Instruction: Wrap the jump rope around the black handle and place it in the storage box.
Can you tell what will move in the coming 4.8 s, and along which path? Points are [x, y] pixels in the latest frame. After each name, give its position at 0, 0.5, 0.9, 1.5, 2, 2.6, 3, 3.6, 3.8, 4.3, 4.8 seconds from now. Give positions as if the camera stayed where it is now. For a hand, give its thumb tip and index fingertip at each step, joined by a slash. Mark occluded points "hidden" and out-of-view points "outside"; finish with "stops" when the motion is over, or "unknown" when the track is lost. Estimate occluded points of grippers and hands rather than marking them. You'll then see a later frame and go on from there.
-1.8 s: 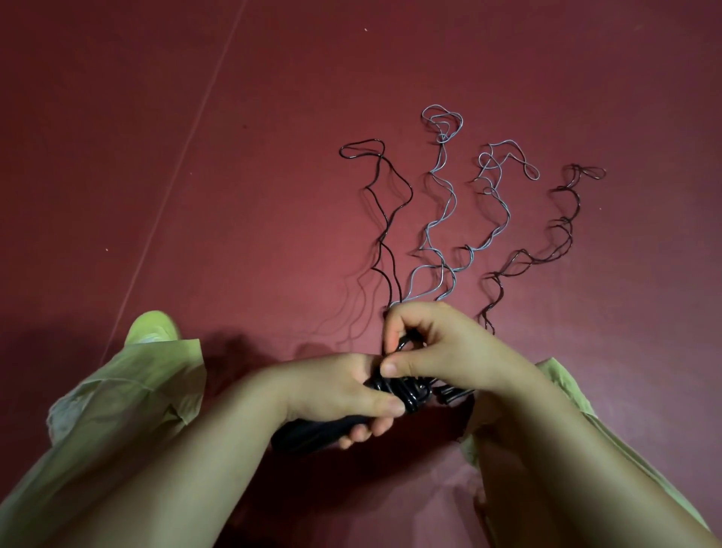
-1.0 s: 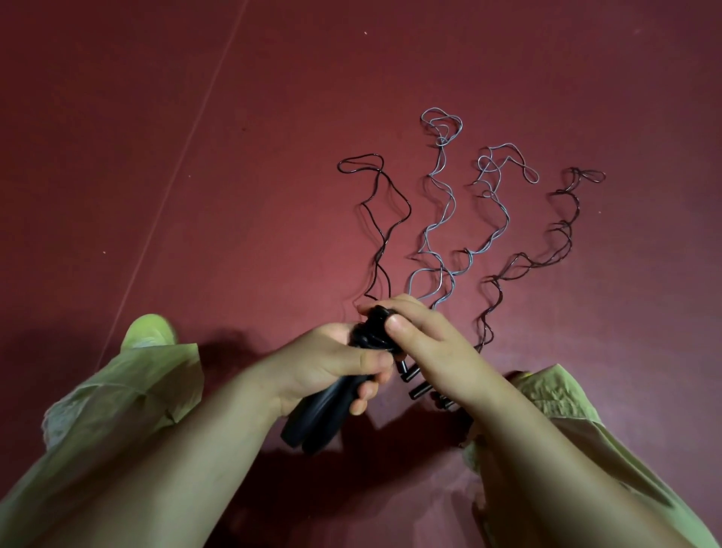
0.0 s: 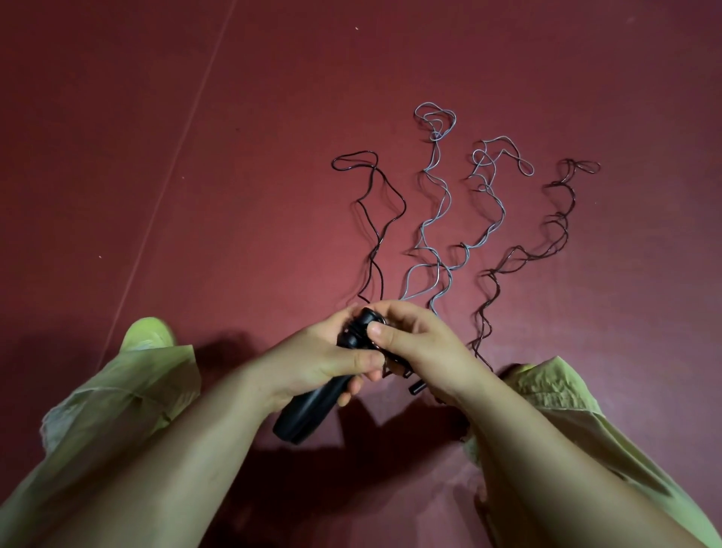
black jump rope with thick black handles: [344, 356] [358, 336] [350, 327] [340, 323] [349, 383] [356, 325] [352, 322] [357, 336] [373, 329] [364, 325] [361, 317]
left hand: [388, 362]/[394, 323] [382, 353]/[377, 359] [365, 346]/[356, 351] [352, 347]/[339, 349] [359, 407]/[344, 399] [370, 362]/[377, 357] [371, 333]/[360, 347] [377, 370]/[341, 347] [383, 339]/[385, 358] [354, 297]/[374, 358] [359, 315]/[337, 336]
right hand: [363, 327]/[354, 326] [382, 302]/[372, 311] [376, 301]/[402, 348] [373, 352]/[375, 352] [355, 372]/[363, 366] [393, 292]/[360, 337] [371, 303]/[388, 352] [365, 306]/[368, 356] [388, 299]/[393, 334] [385, 295]/[375, 349] [377, 289]/[363, 348]

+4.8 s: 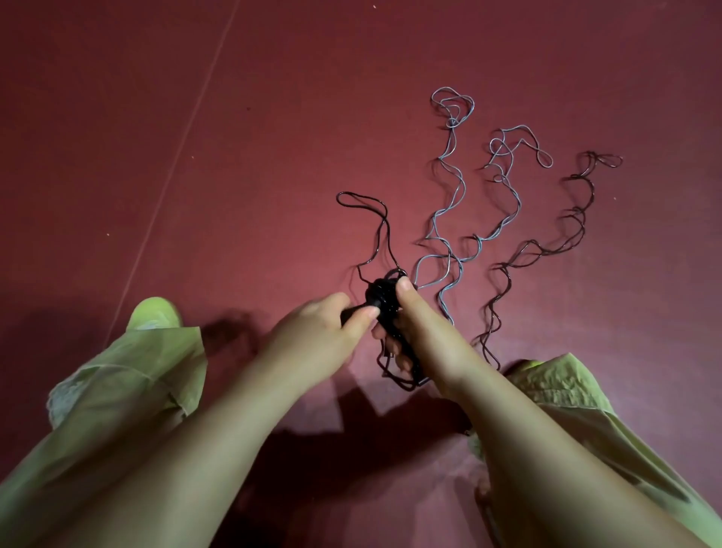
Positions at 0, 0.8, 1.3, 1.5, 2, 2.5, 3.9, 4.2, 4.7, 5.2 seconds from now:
black jump rope with thick black handles: [372, 305] [391, 296] [379, 289] [382, 288] [412, 287] [400, 289] [403, 303] [384, 302] [386, 294] [407, 279]
left hand: [371, 302]/[346, 323] [359, 283]/[387, 352] [352, 275]/[363, 331] [361, 284]/[351, 316] [386, 296]/[406, 328] [378, 286]/[410, 348] [375, 287]/[406, 359] [363, 288]/[384, 344] [382, 305]/[363, 311] [360, 264]/[415, 339]
right hand: [391, 276]/[373, 337] [412, 278]/[380, 293] [415, 271]/[391, 317] [411, 268]/[380, 311] [429, 269]/[409, 289] [420, 269]/[401, 314] [420, 275]/[386, 301] [411, 277]/[386, 323] [398, 269]/[387, 319] [426, 272]/[381, 287]

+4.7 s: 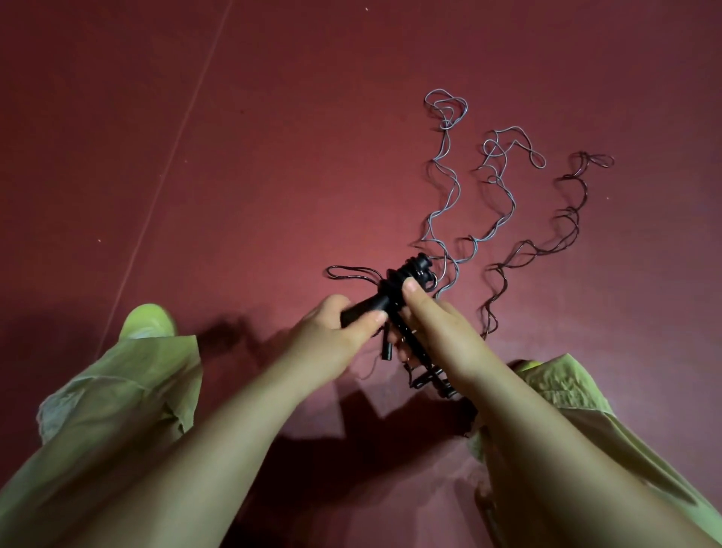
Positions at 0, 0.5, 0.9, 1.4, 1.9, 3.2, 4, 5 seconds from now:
black jump rope with thick black handles: [384, 298] [406, 284] [380, 284] [391, 296] [405, 300] [410, 286] [394, 282] [406, 303]
left hand: [380, 310]/[361, 316] [358, 269]/[415, 345] [358, 270]/[377, 326] [384, 308]/[365, 305] [368, 277]/[425, 350] [379, 291]/[420, 355] [364, 282]/[403, 349] [406, 343]/[394, 340]
right hand: [396, 274]/[385, 323] [425, 277]/[379, 292] [403, 277]/[393, 313] [399, 282]/[384, 316] [417, 283]/[403, 320] [420, 275]/[395, 293] [414, 270]/[416, 325] [405, 289]/[399, 317]

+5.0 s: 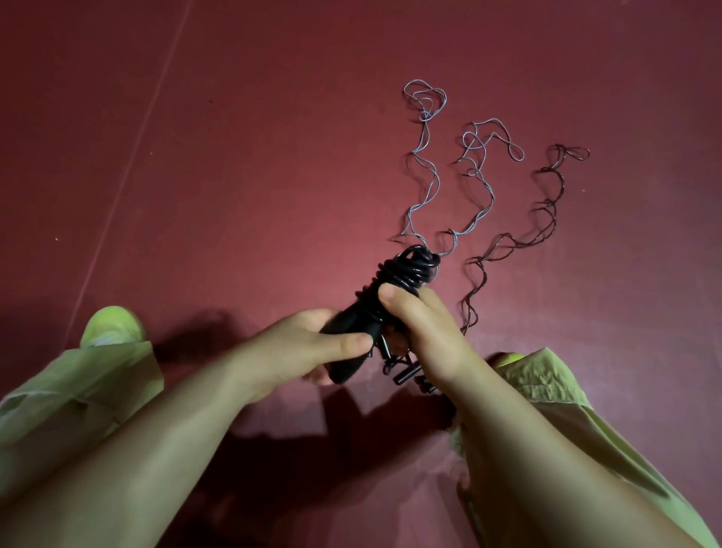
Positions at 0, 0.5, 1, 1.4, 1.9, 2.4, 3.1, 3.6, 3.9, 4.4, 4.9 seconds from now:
black jump rope with thick black handles: [378, 303] [378, 307] [378, 311] [379, 313] [381, 301] [389, 301] [394, 287] [394, 300] [393, 299] [399, 312] [374, 308]

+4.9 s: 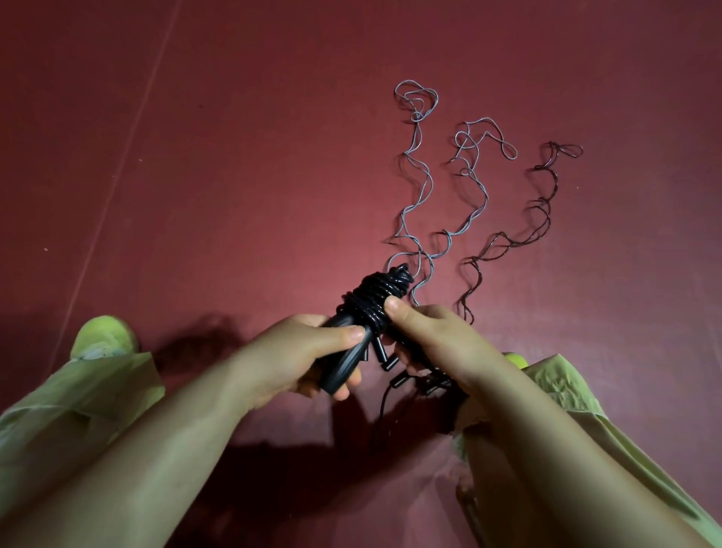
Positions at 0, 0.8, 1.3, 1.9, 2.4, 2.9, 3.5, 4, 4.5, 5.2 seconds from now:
black jump rope with thick black handles: [363, 315] [362, 319] [361, 307] [354, 300] [369, 328] [364, 321] [343, 318] [348, 330] [348, 315] [352, 322]
left hand: [364, 331]/[362, 348] [368, 320]/[355, 341] [362, 304]/[333, 338] [358, 316]/[324, 323] [370, 329]/[370, 353] [347, 299]/[365, 361] [361, 351]/[336, 328] [339, 291]/[361, 383] [354, 314]/[324, 343] [364, 343]/[328, 344]
right hand: [382, 294]/[385, 344] [380, 292]/[393, 333] [382, 285]/[386, 351] [378, 288]/[367, 331] [382, 295]/[400, 342] [388, 282]/[386, 343] [358, 285]/[366, 312] [367, 295]/[377, 338] [362, 290]/[388, 343] [365, 287]/[371, 329]

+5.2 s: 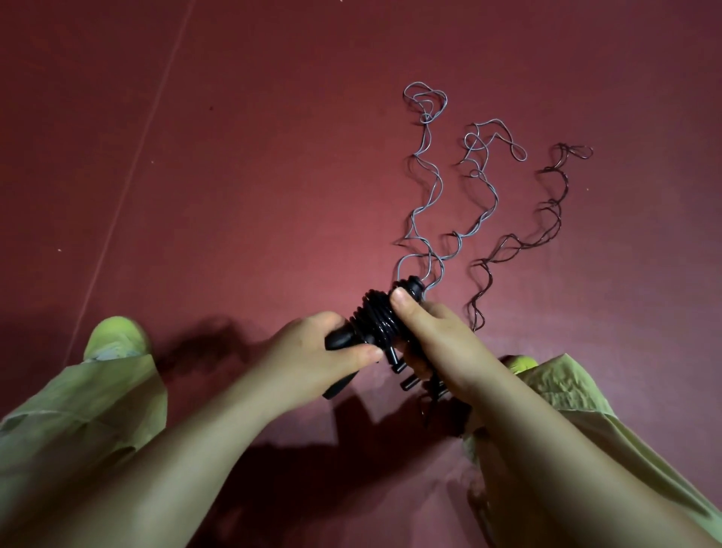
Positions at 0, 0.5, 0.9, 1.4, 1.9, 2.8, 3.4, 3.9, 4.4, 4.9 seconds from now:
black jump rope with thick black handles: [372, 323] [372, 321] [376, 316] [362, 311] [374, 326] [354, 327] [338, 320] [348, 326] [355, 333] [362, 339]
left hand: [384, 345]/[346, 346] [382, 343]/[361, 336] [384, 340]/[362, 335] [375, 343]/[327, 326] [380, 284]/[401, 350] [375, 343]/[358, 316] [362, 332]/[339, 306] [372, 343]/[343, 311] [380, 351]/[361, 315] [372, 354]/[363, 309]
right hand: [386, 288]/[391, 330] [382, 291]/[386, 330] [390, 285]/[395, 327] [380, 294]/[391, 339] [390, 298]/[405, 344] [375, 383]/[349, 331] [400, 313]/[406, 325] [383, 312]/[392, 302] [386, 321]/[387, 318] [389, 314]/[388, 315]

